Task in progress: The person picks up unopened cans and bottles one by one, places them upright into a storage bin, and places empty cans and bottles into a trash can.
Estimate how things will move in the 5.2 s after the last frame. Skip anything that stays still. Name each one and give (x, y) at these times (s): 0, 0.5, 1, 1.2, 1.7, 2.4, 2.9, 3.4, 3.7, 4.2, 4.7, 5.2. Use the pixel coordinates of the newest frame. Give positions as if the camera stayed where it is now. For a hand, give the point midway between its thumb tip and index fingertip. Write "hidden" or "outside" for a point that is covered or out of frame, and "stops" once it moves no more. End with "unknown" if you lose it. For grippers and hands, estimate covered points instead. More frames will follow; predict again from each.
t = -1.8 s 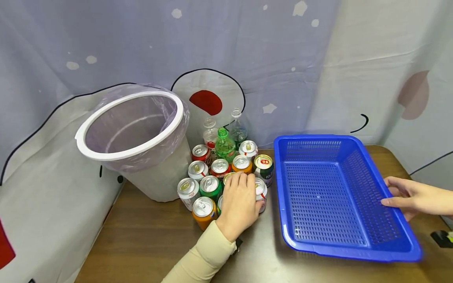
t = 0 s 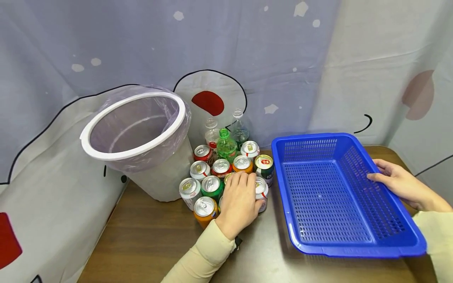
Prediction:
white trash can with liner: (144, 146) (144, 146) (144, 146) (144, 146) (144, 146) (144, 146) (139, 148) (134, 153) stops
silver Diet Coke can: (261, 194) (263, 202) (265, 206) (265, 206) (265, 206) (265, 206) (263, 206) (262, 208) (264, 195) (314, 163) (326, 156) (331, 155)
left hand: (258, 189) (262, 196) (255, 186) (210, 166) (121, 153) (83, 146) (96, 136) (87, 147) stops
right hand: (362, 172) (362, 172) (364, 172) (374, 169) (346, 166) (267, 191) (260, 201) (258, 202) (262, 190) (312, 156) (323, 150) (326, 149)

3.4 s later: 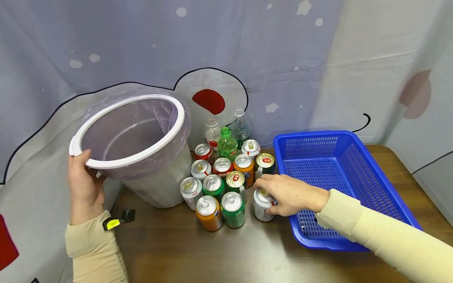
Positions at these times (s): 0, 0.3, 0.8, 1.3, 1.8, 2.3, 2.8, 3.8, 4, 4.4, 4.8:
silver Diet Coke can: (264, 204) (266, 191) (315, 160) (326, 153) (330, 152) (331, 151) (330, 151) (329, 144) stops
right hand: (260, 199) (264, 187) (314, 154) (324, 147) (327, 147) (330, 146) (328, 142) (266, 157) (262, 161) (260, 163) (259, 165)

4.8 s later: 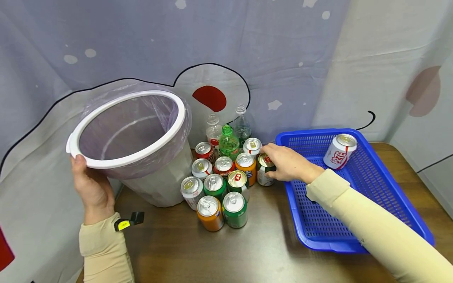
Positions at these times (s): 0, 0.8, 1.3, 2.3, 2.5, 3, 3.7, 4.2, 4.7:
dark green and white can with gold top: (266, 170) (266, 170) (275, 160) (318, 156) stops
right hand: (261, 164) (262, 165) (272, 155) (314, 150) stops

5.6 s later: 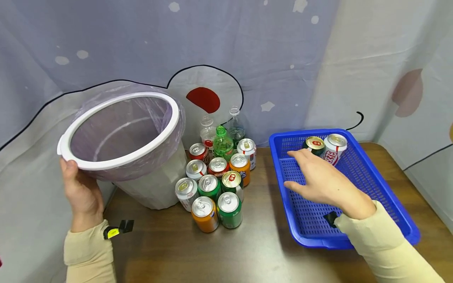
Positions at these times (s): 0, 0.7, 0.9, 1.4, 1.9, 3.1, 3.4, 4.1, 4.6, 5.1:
green Sprite can: (229, 210) (229, 210) (229, 210) (229, 209) (230, 208) (235, 212) (239, 211) (263, 192) (296, 163) (300, 155)
right hand: (285, 167) (246, 196) (238, 201) (229, 202) (228, 204) (233, 209) (237, 208) (262, 183) (295, 154) (299, 150)

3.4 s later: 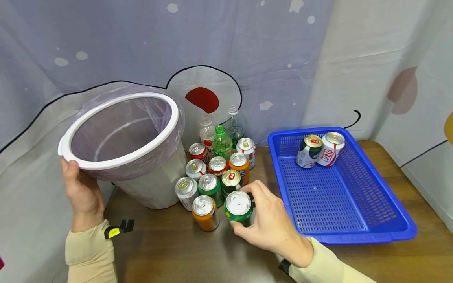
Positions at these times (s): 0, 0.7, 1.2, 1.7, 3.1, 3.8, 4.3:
green Sprite can: (239, 209) (262, 190) (295, 160) (299, 153) (285, 152) stops
right hand: (237, 206) (261, 180) (293, 152) (297, 148) (283, 149) (286, 146) (288, 145)

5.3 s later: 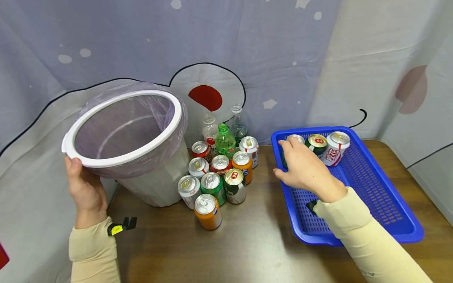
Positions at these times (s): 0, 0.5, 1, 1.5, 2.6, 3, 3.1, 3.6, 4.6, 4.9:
dark green and white can with gold top: (235, 186) (235, 186) (235, 186) (234, 184) (235, 185) (236, 186) (236, 187) (237, 190) (254, 192) (270, 185)
right hand: (276, 156) (252, 178) (236, 179) (235, 177) (234, 181) (234, 182) (234, 183) (235, 186) (254, 186) (272, 177)

